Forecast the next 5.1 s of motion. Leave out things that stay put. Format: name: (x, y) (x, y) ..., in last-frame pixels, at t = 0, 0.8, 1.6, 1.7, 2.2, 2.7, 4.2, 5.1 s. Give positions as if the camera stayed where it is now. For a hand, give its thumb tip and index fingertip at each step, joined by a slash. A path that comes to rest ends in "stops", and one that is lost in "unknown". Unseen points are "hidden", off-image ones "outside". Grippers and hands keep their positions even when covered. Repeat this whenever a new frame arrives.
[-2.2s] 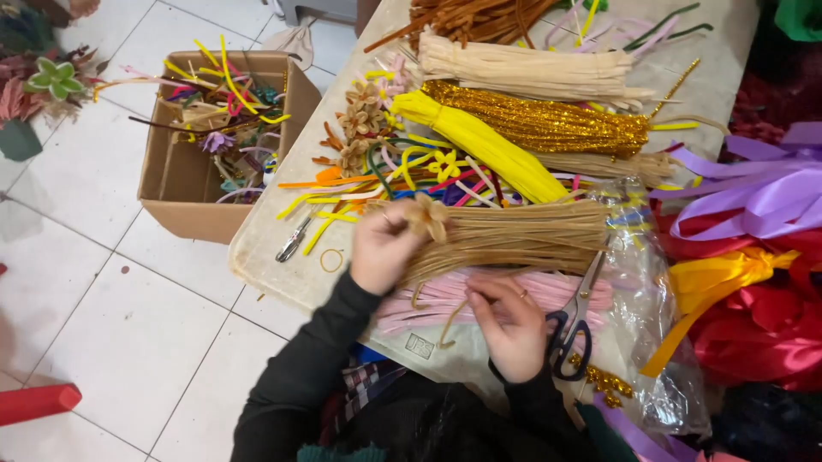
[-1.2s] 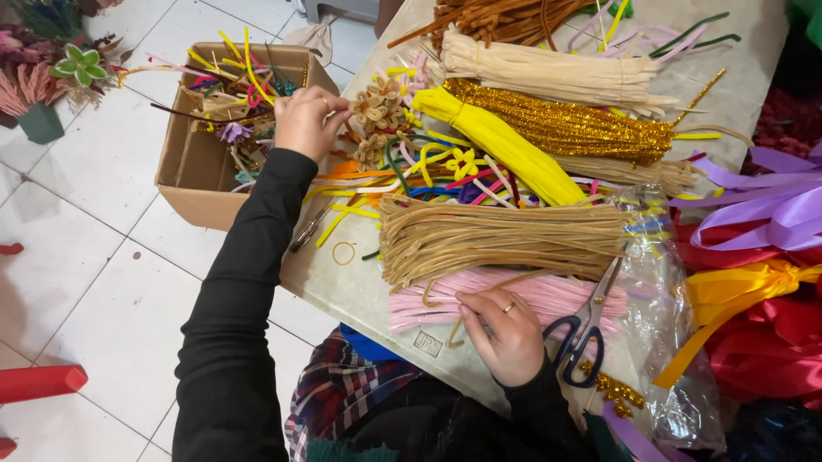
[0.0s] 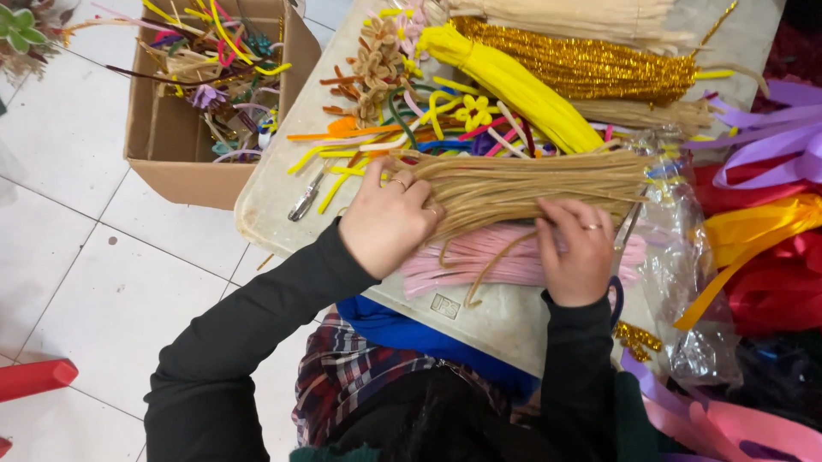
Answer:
tan pipe cleaner: hidden (512, 219) (529, 205) (530, 211) (534, 226) (468, 265) (476, 193) (512, 160)
left hand: (431, 212)/(434, 213) (477, 222)/(480, 212) (432, 225)/(439, 219) (423, 224)/(441, 216) (417, 245)/(421, 235) (448, 262)/(464, 254) (334, 195)/(331, 196) (469, 92)/(477, 50)
right hand: (542, 219)/(541, 203) (527, 223)/(532, 210) (613, 195)/(603, 189) (613, 192)/(607, 191) (642, 201)/(626, 198) (477, 269)/(471, 261) (620, 186)/(613, 185) (518, 224)/(517, 215)

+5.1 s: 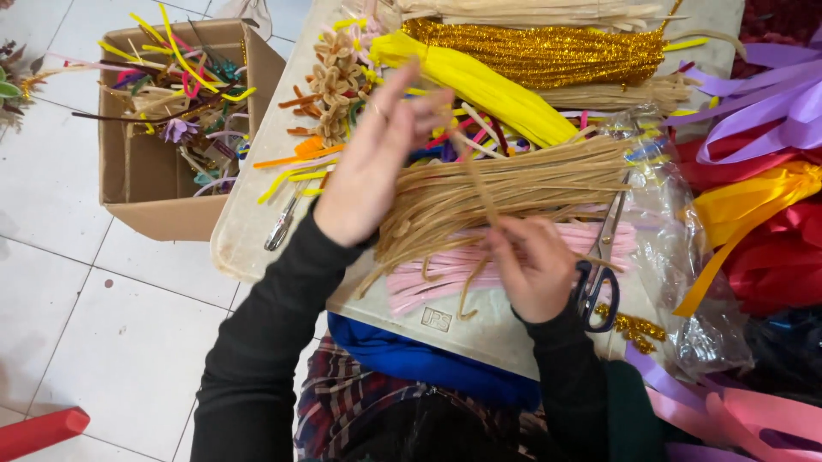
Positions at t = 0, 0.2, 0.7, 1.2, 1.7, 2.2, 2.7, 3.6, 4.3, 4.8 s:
tan pipe cleaner: (473, 173) (404, 137) (589, 139) (588, 114) (578, 104) (576, 103) (583, 104) (569, 122) (585, 116) (573, 115)
left hand: (405, 115)/(416, 64) outside (535, 108)/(563, 79) (552, 133)/(583, 84) (539, 123)/(559, 97) (540, 108)/(537, 112) (546, 143)/(549, 139) (556, 149)/(552, 136) (570, 135)/(567, 121) (563, 140)/(563, 112)
right hand: (492, 235)/(491, 226) (446, 256)/(446, 251) (724, 149)/(613, 146) (600, 126)/(599, 122) (610, 115)/(611, 115) (622, 100)/(618, 80) (609, 104)/(620, 89) (574, 132)/(585, 120) (576, 141)/(594, 134) (575, 148)/(585, 135)

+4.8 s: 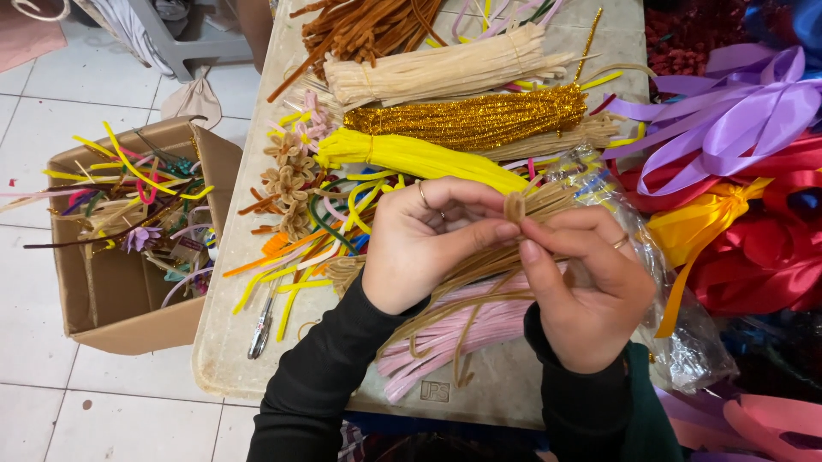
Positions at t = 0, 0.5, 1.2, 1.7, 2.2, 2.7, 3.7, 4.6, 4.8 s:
tan pipe cleaner: (515, 209) (522, 238) (531, 242) (536, 235) (537, 237) (535, 223) (537, 224) (534, 237) (537, 241)
left hand: (511, 233)/(505, 208) (505, 252)/(508, 232) (511, 255)/(507, 219) (509, 244)/(480, 227) (506, 240)/(498, 231) (511, 240)/(511, 223) (520, 235)/(519, 225) (514, 234)/(511, 231) (520, 238)/(515, 240)
right hand: (523, 238)/(529, 225) (523, 251)/(536, 240) (521, 258)/(527, 239) (532, 238)/(535, 229) (527, 245)/(537, 239) (532, 223)/(541, 226) (543, 229)/(554, 234) (537, 248)/(538, 236) (532, 245)/(534, 240)

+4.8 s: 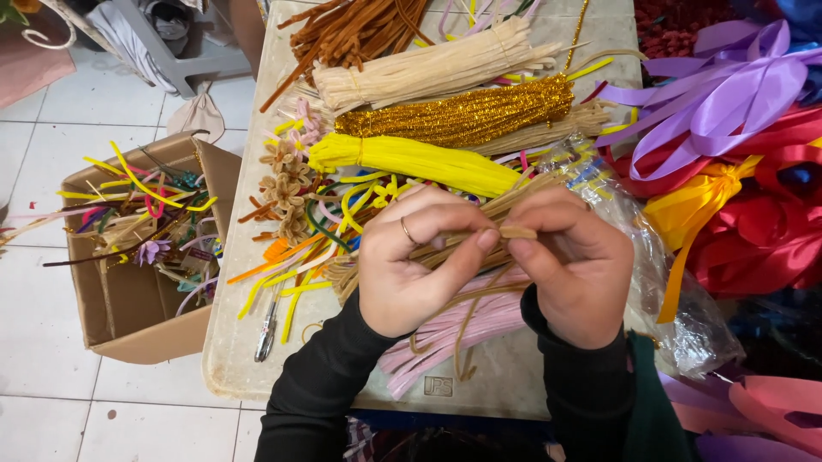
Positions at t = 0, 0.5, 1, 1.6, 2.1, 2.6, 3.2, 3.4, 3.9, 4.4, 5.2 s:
tan pipe cleaner: (512, 232) (500, 220) (351, 259) (373, 259) (501, 320) (491, 279) (505, 265) (506, 259) (520, 252) (528, 249) (525, 259)
left hand: (493, 231)/(489, 233) (477, 229)/(477, 221) (497, 306)/(523, 298) (478, 306)/(506, 312) (493, 323)/(485, 320) (477, 283)/(467, 285) (493, 271)/(491, 271) (492, 259)/(491, 260) (504, 267)/(505, 257) (509, 263)/(510, 252) (509, 278)/(512, 271)
right hand: (510, 237)/(512, 232) (561, 218)/(546, 219) (554, 272)/(530, 270) (515, 304)/(514, 298) (504, 332)/(510, 315) (502, 279)/(499, 269) (519, 255)/(511, 257) (527, 258)/(516, 249) (534, 247)/(539, 238) (574, 231)/(538, 210) (532, 256)/(527, 256)

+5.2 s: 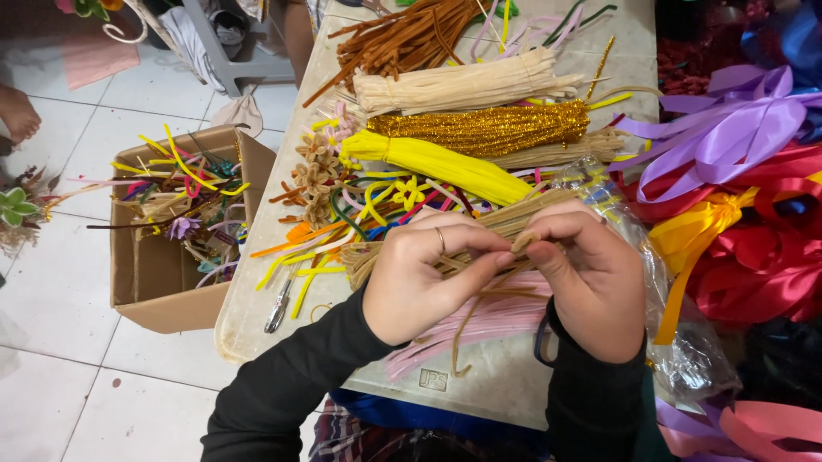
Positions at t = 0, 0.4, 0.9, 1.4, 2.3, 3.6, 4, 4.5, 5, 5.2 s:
tan pipe cleaner: (523, 241) (522, 238) (520, 237) (520, 231) (531, 242) (502, 266) (502, 257) (497, 269) (509, 252) (511, 239)
left hand: (506, 257)/(509, 249) (508, 255)/(514, 240) (517, 253)/(514, 242) (507, 241)/(507, 241) (504, 245)/(505, 236) (490, 264)/(491, 254) (484, 258)/(482, 252) (485, 273)/(479, 268) (487, 268)/(491, 251) (493, 259)/(494, 242)
right hand: (529, 240)/(525, 242) (528, 233)/(525, 230) (521, 236)/(528, 229) (526, 231)/(528, 234) (509, 251)/(520, 250) (515, 272)/(509, 264) (505, 268)/(516, 232) (499, 277)/(506, 263) (536, 266)/(536, 202) (497, 266)/(499, 246)

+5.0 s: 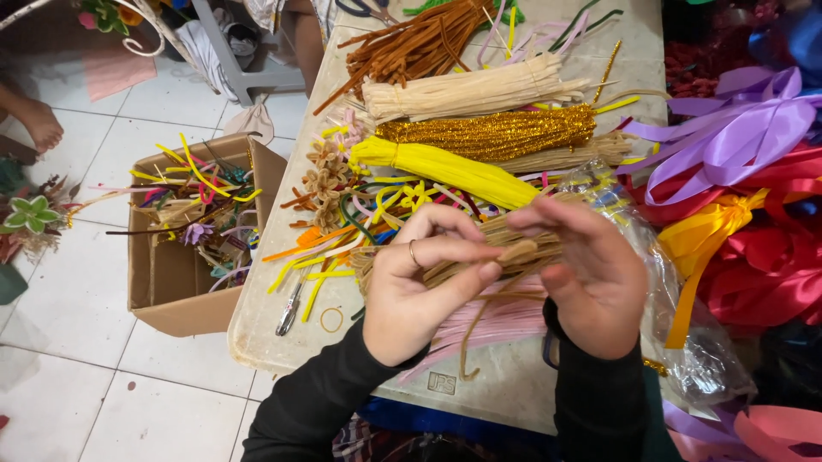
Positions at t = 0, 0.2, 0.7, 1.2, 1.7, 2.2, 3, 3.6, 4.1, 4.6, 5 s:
tan pipe cleaner: (515, 253) (518, 241) (491, 256) (514, 291) (503, 293) (491, 245) (495, 260) (510, 248) (505, 238) (506, 238) (493, 233)
left hand: (494, 268)/(497, 253) (499, 260)/(501, 244) (485, 275)/(482, 267) (502, 297)/(495, 303) (499, 298)/(488, 310) (489, 262)/(485, 258) (483, 279)/(473, 285) (511, 267)/(503, 271) (502, 256)/(497, 256) (504, 257)/(491, 255) (499, 250)/(493, 245)
right hand: (542, 267)/(542, 204) (504, 268)/(506, 248) (507, 285)/(499, 269) (516, 290)/(515, 286) (507, 283)/(510, 280) (506, 278)/(500, 266) (524, 244)/(507, 244) (522, 234)/(539, 229) (527, 238)/(524, 223) (514, 241)/(532, 237) (511, 248)/(517, 234)

